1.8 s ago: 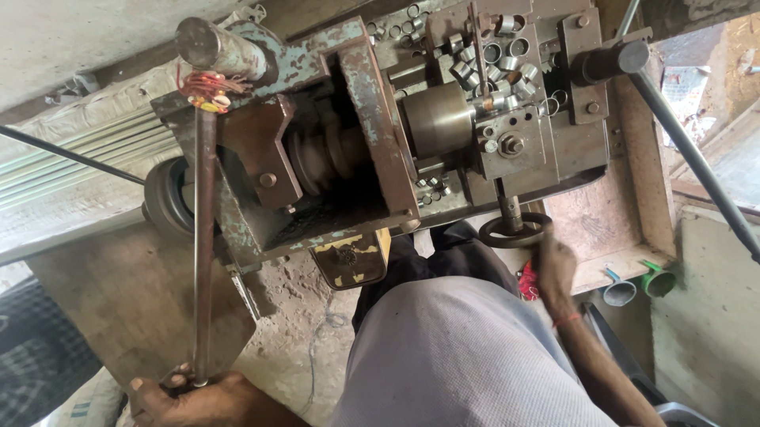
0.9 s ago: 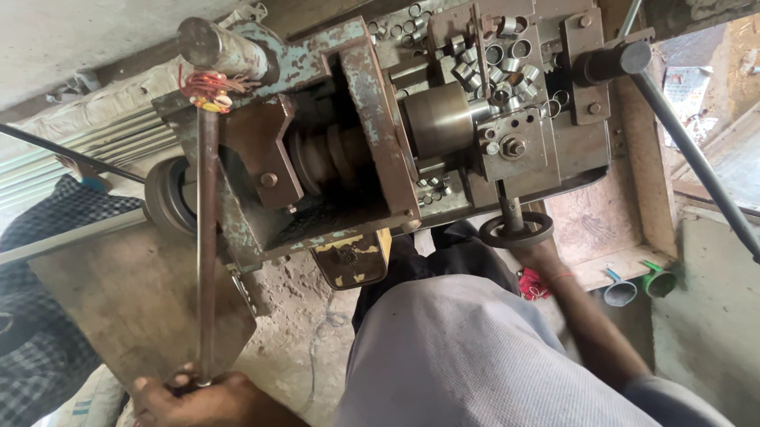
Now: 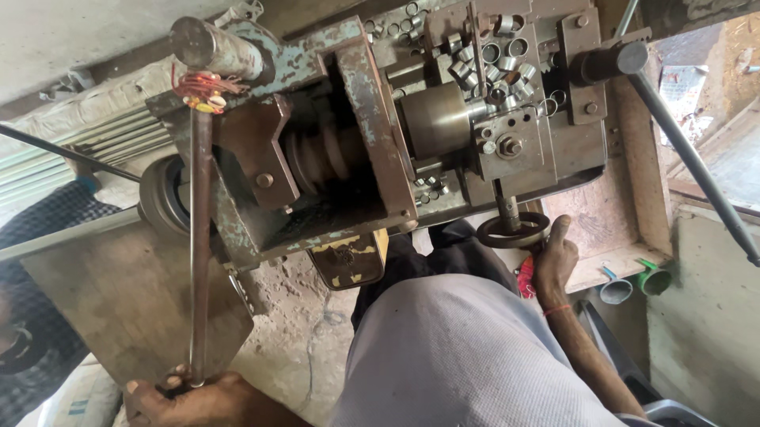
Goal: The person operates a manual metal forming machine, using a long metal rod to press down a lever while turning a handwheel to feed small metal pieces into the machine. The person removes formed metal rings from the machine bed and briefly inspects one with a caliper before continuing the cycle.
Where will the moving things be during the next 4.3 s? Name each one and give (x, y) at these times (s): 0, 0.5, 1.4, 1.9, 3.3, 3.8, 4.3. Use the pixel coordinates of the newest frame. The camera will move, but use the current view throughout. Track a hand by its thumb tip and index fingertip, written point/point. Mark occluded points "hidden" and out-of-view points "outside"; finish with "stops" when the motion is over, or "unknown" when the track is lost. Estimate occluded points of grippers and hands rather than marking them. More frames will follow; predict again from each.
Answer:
left hand: (136, 391)/(145, 381) (135, 390)/(143, 384) (175, 396)/(151, 392) (136, 394)/(150, 385) (128, 390)/(149, 385) (171, 388)/(149, 390) (142, 400)/(144, 387)
right hand: (569, 217)/(538, 249) (554, 224)/(530, 252) (505, 237)/(501, 228) (497, 240)/(497, 245) (533, 239)/(526, 243) (506, 237)/(501, 223) (490, 247)/(490, 256)

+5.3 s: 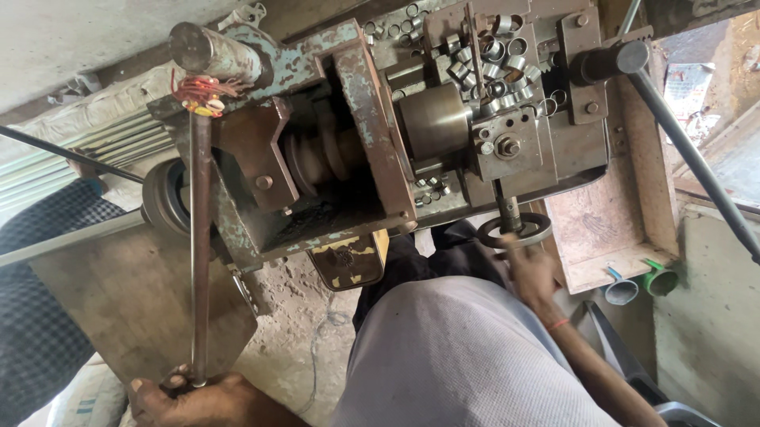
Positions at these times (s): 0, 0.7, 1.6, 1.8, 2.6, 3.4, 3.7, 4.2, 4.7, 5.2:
left hand: (142, 394)/(160, 385) (168, 383)/(145, 386) (158, 388)/(140, 385) (137, 398)/(142, 390) (179, 369)/(146, 384) (166, 381)/(135, 393) (179, 375)/(144, 389) (141, 398)/(157, 391) (146, 406)/(152, 388) (161, 364)/(133, 386)
right hand: (506, 239)/(501, 254) (510, 227)/(499, 224) (558, 227)/(527, 244) (569, 217)/(540, 253) (484, 233)/(487, 232) (492, 251)/(482, 238) (506, 235)/(507, 231) (562, 218)/(531, 232) (575, 216)/(543, 249) (528, 237)/(524, 233)

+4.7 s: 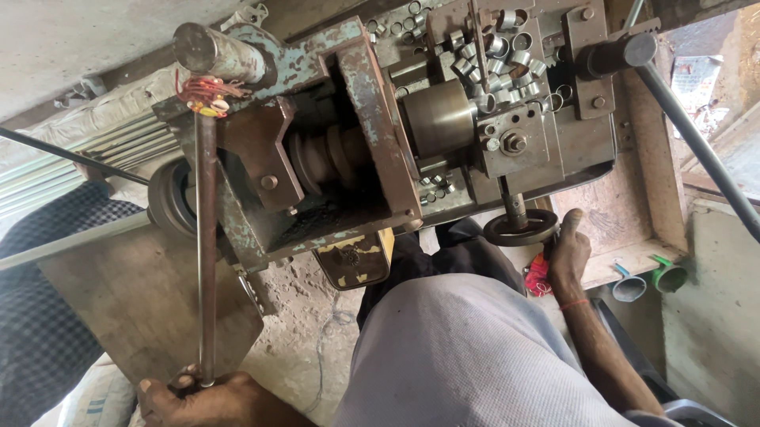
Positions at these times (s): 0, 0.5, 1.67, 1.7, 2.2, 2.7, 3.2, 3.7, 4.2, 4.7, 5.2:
left hand: (154, 401)/(160, 383) (167, 359)/(141, 381) (162, 379)/(148, 380) (173, 375)/(148, 380) (142, 391)/(155, 380) (142, 387)/(150, 379) (177, 379)/(152, 379) (176, 372)/(147, 383) (154, 395)/(158, 382) (173, 368)/(149, 372) (178, 361)/(149, 381)
right hand: (582, 213)/(549, 246) (534, 234)/(530, 229) (528, 230)/(512, 245) (541, 227)/(520, 241) (575, 211)/(547, 247) (497, 225)/(498, 220) (508, 231)/(505, 217) (523, 231)/(519, 225) (569, 215)/(538, 235) (578, 212)/(548, 246) (537, 232)/(532, 231)

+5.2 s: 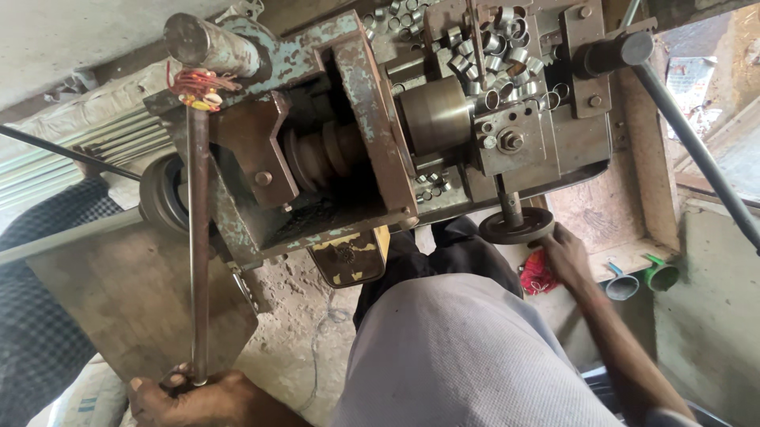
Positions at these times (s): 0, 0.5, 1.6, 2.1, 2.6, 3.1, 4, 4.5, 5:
left hand: (178, 361)/(149, 381) (180, 371)/(151, 380) (150, 388)/(148, 375) (149, 391)/(158, 373) (172, 394)/(148, 393) (157, 369)/(134, 376) (136, 388)/(148, 376) (168, 350)/(136, 371) (173, 379)/(150, 381)
right hand: (538, 233)/(533, 232) (511, 237)/(502, 229) (567, 213)/(540, 247) (476, 238)/(485, 243) (500, 244)/(492, 236) (529, 242)/(519, 240) (570, 211)/(547, 250) (497, 229)/(496, 232) (501, 236)/(497, 229)

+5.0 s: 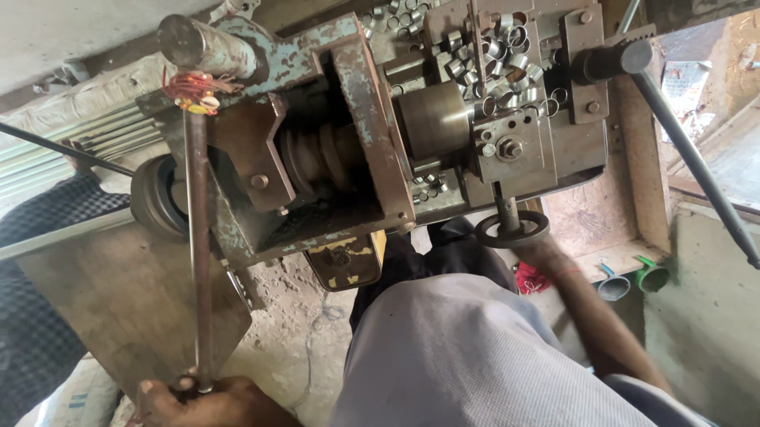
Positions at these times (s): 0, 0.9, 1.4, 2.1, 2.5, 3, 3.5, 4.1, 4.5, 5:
left hand: (166, 385)/(142, 389) (129, 394)/(142, 381) (159, 372)/(137, 376) (134, 392)/(141, 383) (173, 377)/(143, 388) (129, 391)/(139, 383) (166, 363)/(135, 391) (160, 374)/(141, 378) stops
right hand: (498, 235)/(494, 228) (557, 224)/(528, 245) (574, 211)/(546, 246) (531, 242)/(525, 244) (503, 232)/(497, 221) (497, 241)/(497, 240) (571, 214)/(543, 250) (513, 238)/(509, 247) (527, 245)/(514, 246) (487, 250)/(491, 252)

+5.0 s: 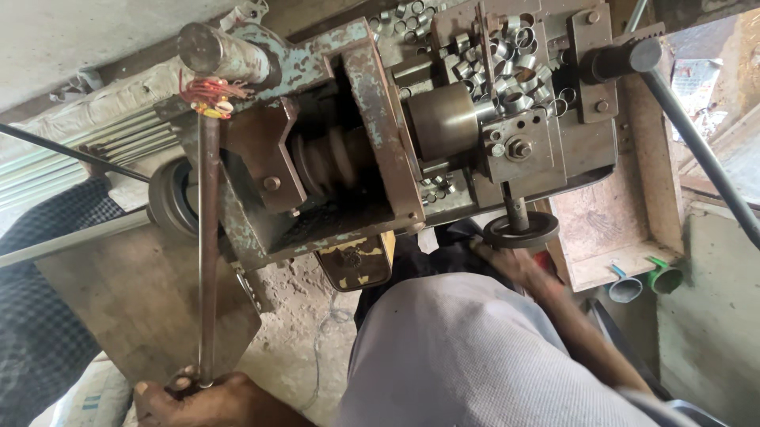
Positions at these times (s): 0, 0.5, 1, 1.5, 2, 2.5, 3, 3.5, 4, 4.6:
left hand: (168, 375)/(150, 382) (139, 406)/(143, 391) (167, 373)/(144, 384) (176, 376)/(148, 381) (177, 392)/(154, 392) (176, 376)/(141, 388) (165, 372)/(138, 373) (169, 375)/(144, 386) (182, 368)/(158, 380) (182, 385)/(154, 390)
right hand: (491, 251)/(495, 253) (512, 236)/(504, 254) (578, 217)/(550, 253) (487, 244)/(485, 243) (493, 249)/(497, 250) (521, 244)/(513, 236) (561, 226)/(532, 231) (577, 212)/(550, 248) (497, 234)/(497, 229) (509, 232)/(497, 225)

